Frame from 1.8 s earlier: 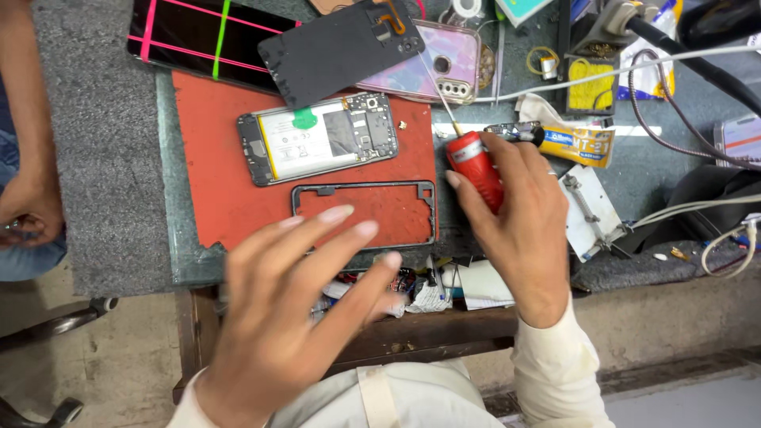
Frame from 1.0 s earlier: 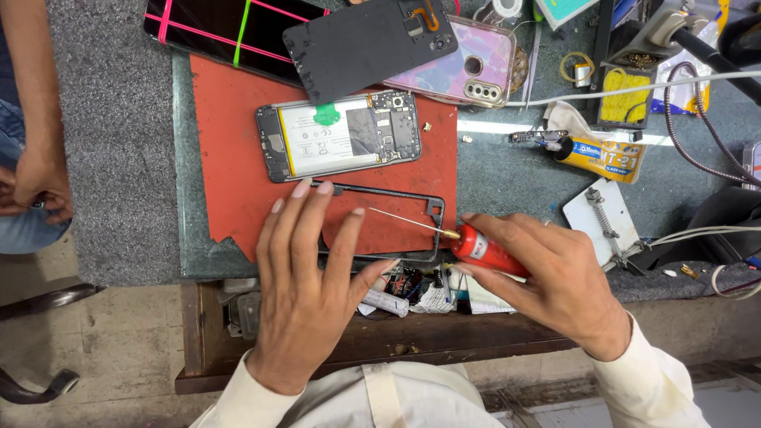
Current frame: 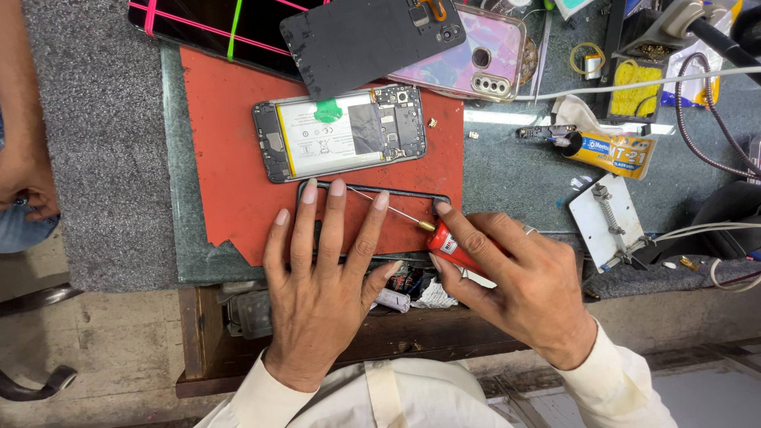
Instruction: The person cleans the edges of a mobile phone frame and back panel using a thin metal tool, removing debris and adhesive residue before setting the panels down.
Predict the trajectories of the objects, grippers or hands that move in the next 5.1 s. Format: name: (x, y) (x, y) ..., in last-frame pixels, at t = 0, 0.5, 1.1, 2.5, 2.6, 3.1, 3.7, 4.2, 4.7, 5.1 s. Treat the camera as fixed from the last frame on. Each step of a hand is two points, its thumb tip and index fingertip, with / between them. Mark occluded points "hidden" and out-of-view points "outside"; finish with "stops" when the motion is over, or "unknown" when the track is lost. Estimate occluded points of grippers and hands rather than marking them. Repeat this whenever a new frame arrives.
red rotary glue remover tool with thin metal tip: (460, 248) (469, 252) (487, 257) (467, 254) (466, 254) (461, 246) (459, 250) (461, 253) stops
right hand: (440, 260)/(444, 206) (452, 263)/(457, 209) (469, 266)/(475, 214) (446, 265)/(454, 210) (444, 265)/(452, 210) (441, 255)/(449, 203) (440, 258)/(447, 207) (439, 262)/(448, 208) (437, 264)/(449, 207) (444, 264)/(456, 210)

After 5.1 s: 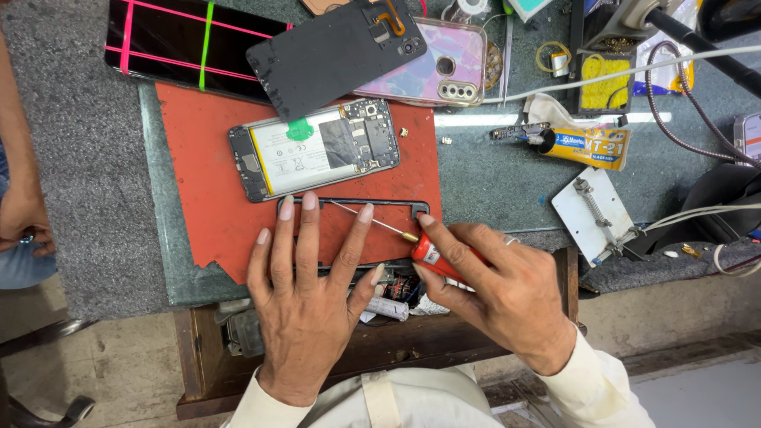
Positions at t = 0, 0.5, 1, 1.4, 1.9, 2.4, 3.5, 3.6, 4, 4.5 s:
red rotary glue remover tool with thin metal tip: (442, 260) (478, 260) (473, 253) (469, 255) (468, 256) (469, 256) (481, 304) (471, 319) (425, 349) (464, 340)
left hand: (382, 271)/(366, 213) (381, 268)/(353, 211) (382, 269)/(354, 211) (384, 270)/(357, 211) (384, 270)/(358, 212) (384, 268)/(359, 210) (361, 282)/(337, 256) (362, 288)/(353, 267) (322, 295)/(318, 288) (118, 308)/(143, 312)
right hand: (423, 271)/(427, 217) (458, 268)/(462, 217) (453, 261)/(456, 211) (450, 264)/(454, 213) (450, 265)/(453, 215) (449, 266)/(453, 215) (462, 315)/(465, 262) (452, 332)/(453, 278) (406, 366)/(408, 306) (474, 326)/(454, 302)

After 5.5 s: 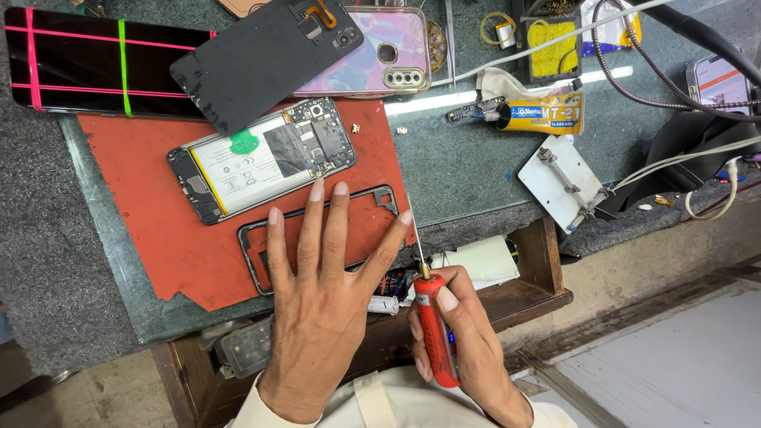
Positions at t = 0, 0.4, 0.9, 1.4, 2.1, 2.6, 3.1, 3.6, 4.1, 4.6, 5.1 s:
left hand: (352, 263)/(407, 213) (357, 265)/(409, 215) (358, 265)/(411, 215) (362, 264)/(410, 218) (369, 264)/(408, 222) (375, 266)/(410, 227) (373, 265)/(409, 227) (375, 266)/(409, 226) (371, 266)/(410, 227) (372, 265)/(408, 225) (364, 267)/(406, 230)
right hand: (446, 292)/(421, 293) (436, 296)/(412, 294) (439, 294)/(416, 294) (436, 297)/(413, 294) (437, 293)/(411, 293) (437, 289)/(410, 288) (436, 286)/(409, 286) stops

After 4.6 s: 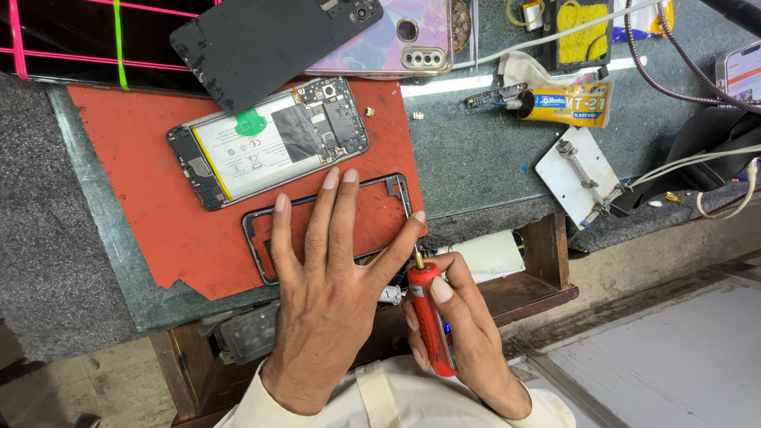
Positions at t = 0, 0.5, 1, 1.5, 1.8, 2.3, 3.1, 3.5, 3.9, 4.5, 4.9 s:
red rotary glue remover tool with thin metal tip: (429, 313) (430, 311) (423, 312) (421, 312) (420, 312) (418, 313) (422, 321) (415, 334) (405, 353) (450, 344) (465, 241)
left hand: (381, 255)/(421, 216) (373, 257)/(419, 221) (380, 260)/(413, 227) (376, 260)/(409, 227) (376, 260)/(405, 225) (379, 260)/(398, 224) (370, 279)/(350, 217) (358, 274)/(359, 256) (304, 298)/(309, 294) (233, 343)/(246, 343) (372, 287)/(340, 261)
right hand: (441, 280)/(419, 280) (440, 279)/(419, 281) (434, 281)/(413, 282) (431, 280)/(410, 283) (430, 280)/(409, 283) (428, 283)/(407, 285) (428, 302)/(407, 290) (419, 340)/(403, 309) (399, 379)/(389, 321) (440, 360)/(433, 311) (453, 257)/(443, 208)

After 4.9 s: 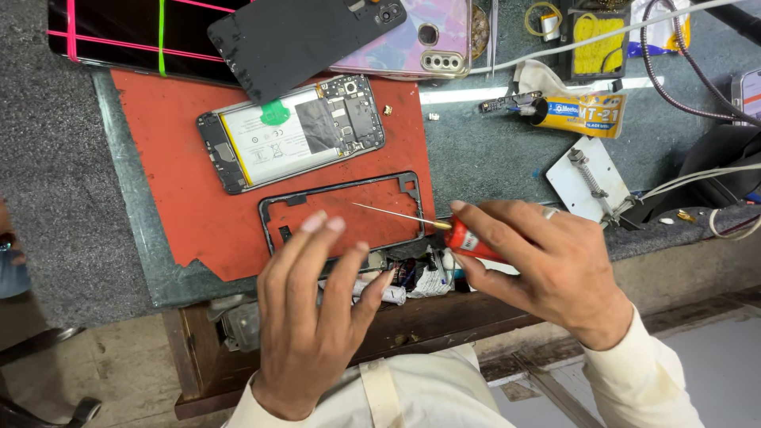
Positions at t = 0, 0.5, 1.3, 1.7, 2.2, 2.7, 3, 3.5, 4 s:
red rotary glue remover tool with thin metal tip: (478, 239) (464, 226) (472, 227) (474, 227) (489, 228) (497, 227) (495, 226) (491, 224) (489, 224)
left hand: (384, 276)/(356, 248) (398, 254)/(388, 196) (396, 248)/(389, 193) (396, 249)/(389, 194) (398, 250)/(388, 192) (429, 246)/(421, 183) stops
right hand: (465, 255)/(459, 205) (448, 237)/(446, 189) (453, 236)/(450, 189) (456, 236)/(455, 187) (472, 236)/(472, 189) (478, 235)/(480, 188) (477, 234)/(479, 185) (475, 233)/(476, 184) (472, 232)/(470, 185)

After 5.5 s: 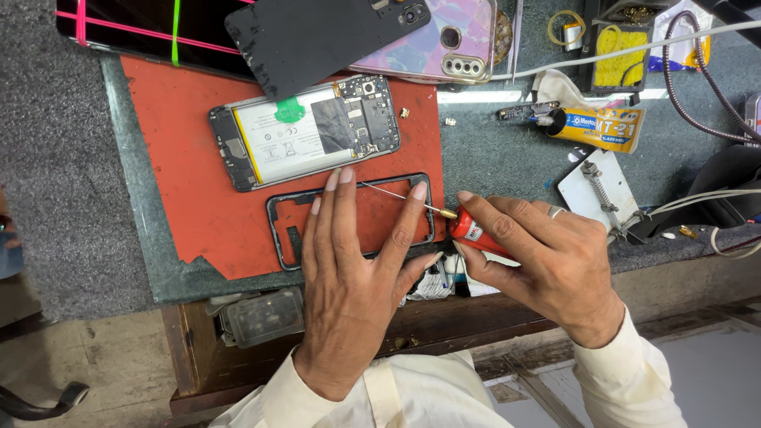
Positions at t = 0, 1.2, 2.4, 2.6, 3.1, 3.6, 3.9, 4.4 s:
red rotary glue remover tool with thin metal tip: (480, 234) (460, 240) (467, 240) (466, 241) (457, 289) (402, 328) (388, 339) (401, 335)
black hollow phone frame: (350, 221) (335, 220) (333, 220) (332, 220) (330, 226) stops
left hand: (439, 258)/(420, 189) (414, 263)/(378, 192) (411, 258)/(380, 190) (410, 258)/(380, 190) (355, 266)/(351, 219) (351, 264)/(380, 243) (323, 273)/(349, 264) (331, 272)/(363, 252)
right hand: (464, 240)/(464, 193) (443, 244)/(443, 197) (448, 248)/(452, 198) (444, 250)/(451, 199) (443, 299)/(437, 248) (401, 337)/(390, 297) (382, 353)/(385, 305) (382, 348)/(398, 301)

